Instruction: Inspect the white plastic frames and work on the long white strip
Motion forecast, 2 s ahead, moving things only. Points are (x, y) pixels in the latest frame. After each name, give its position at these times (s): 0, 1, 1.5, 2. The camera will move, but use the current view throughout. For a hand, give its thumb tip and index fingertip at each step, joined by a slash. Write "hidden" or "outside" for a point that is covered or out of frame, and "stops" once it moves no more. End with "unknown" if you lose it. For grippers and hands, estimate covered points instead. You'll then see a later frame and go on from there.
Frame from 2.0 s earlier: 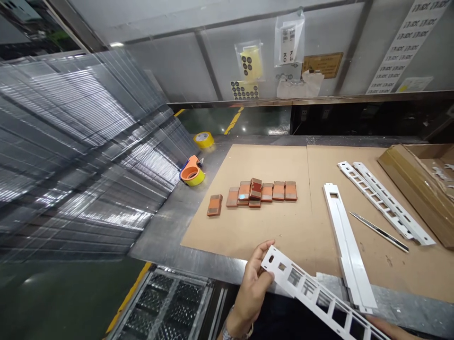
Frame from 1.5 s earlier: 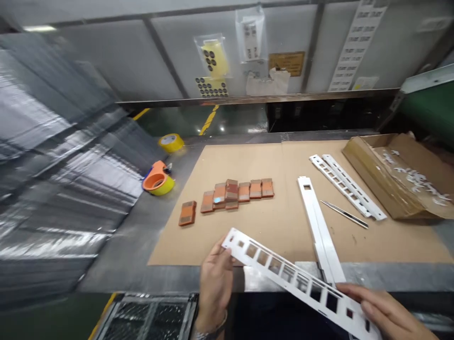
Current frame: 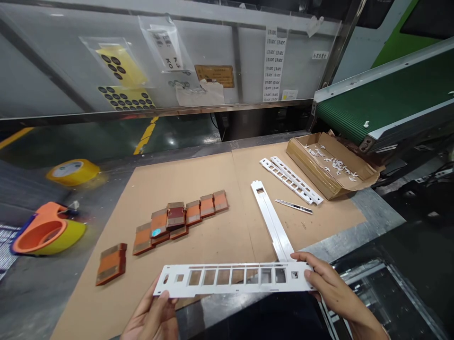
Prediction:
white slotted plastic frame: (236, 279) (266, 275) (333, 242) (369, 224)
right hand: (302, 268)/(291, 257) (337, 286)/(322, 284) unknown

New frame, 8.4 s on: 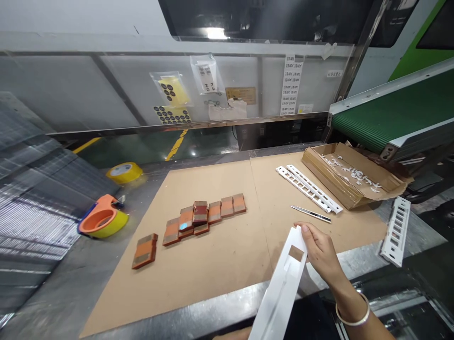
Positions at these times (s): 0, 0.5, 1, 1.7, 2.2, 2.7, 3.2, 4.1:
long white plastic strip: (280, 293) (279, 294) (261, 289) (257, 291) (263, 285) (264, 285) (264, 284) (264, 279)
right hand: (302, 225)/(293, 225) (302, 226)/(292, 225) (295, 231)/(293, 216) (282, 262)/(273, 252) (272, 272)/(265, 273) (279, 268)/(270, 261) (291, 293)/(265, 288) (288, 315)/(262, 322)

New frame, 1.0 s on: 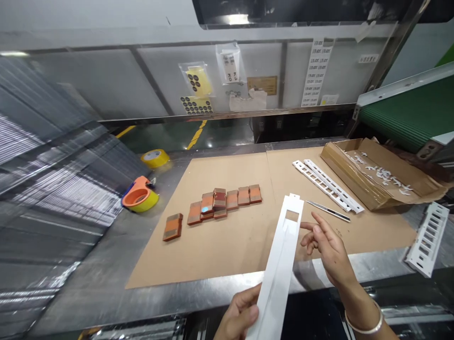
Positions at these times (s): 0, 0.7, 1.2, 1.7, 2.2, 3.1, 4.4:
long white plastic strip: (278, 274) (274, 276) (280, 271) (281, 271) (281, 270) (280, 265) (283, 265)
left hand: (258, 308)/(272, 287) (266, 281)/(271, 267) (274, 288)/(274, 266) (273, 284)/(277, 265) (274, 283)/(277, 262) (274, 280)/(276, 259) (278, 287)/(277, 264)
right hand: (315, 225)/(312, 211) (299, 253)/(289, 243) (289, 261)/(281, 261) (295, 258)/(285, 251) (307, 284)/(281, 274) (303, 302)/(278, 304) (286, 279)/(287, 251)

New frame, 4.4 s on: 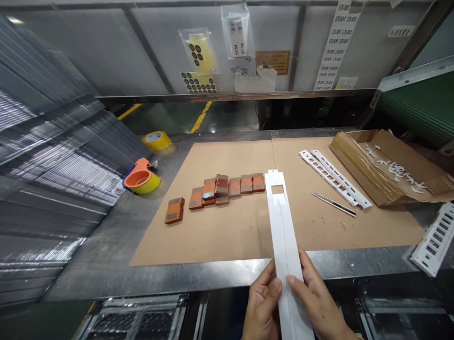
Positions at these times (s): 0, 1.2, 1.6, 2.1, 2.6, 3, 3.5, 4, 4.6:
long white plastic strip: (287, 257) (285, 257) (285, 255) (285, 259) (294, 262) stops
left hand: (281, 278)/(280, 256) (281, 282)/(280, 258) (280, 280)/(279, 257) (279, 280)/(283, 257) (286, 290)/(290, 261) (285, 288)/(289, 260) (284, 287)/(290, 260) stops
right hand: (289, 271)/(290, 242) (288, 273)/(286, 244) (288, 285)/(286, 245) (297, 261)/(290, 241) (307, 242)/(306, 265) (305, 243)/(302, 262) (303, 244)/(299, 261) (303, 246)/(295, 254) (304, 247)/(295, 251)

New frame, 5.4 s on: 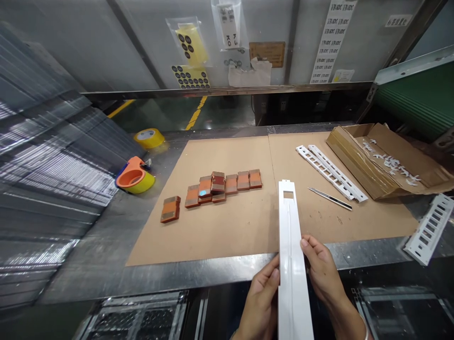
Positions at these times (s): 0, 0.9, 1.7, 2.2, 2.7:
long white plastic strip: (292, 263) (289, 250) (278, 244) (254, 233) (247, 229)
left hand: (280, 269)/(286, 250) (287, 273)/(282, 244) (276, 251)/(269, 230) (254, 251)/(248, 234) (246, 239)/(240, 229)
right hand: (300, 239)/(295, 243) (291, 261)/(290, 246) (318, 253)/(307, 252) (284, 305)/(274, 277) (320, 257)/(317, 239)

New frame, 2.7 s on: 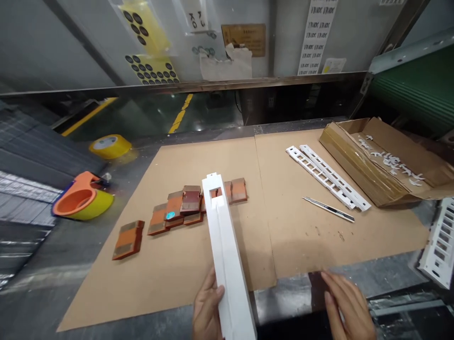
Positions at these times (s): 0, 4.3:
long white plastic strip: (227, 262) outside
large brown cardboard sheet: (243, 212) (209, 214)
left hand: (223, 282)/(219, 261) outside
right hand: (322, 293)/(317, 269) (82, 291)/(90, 288)

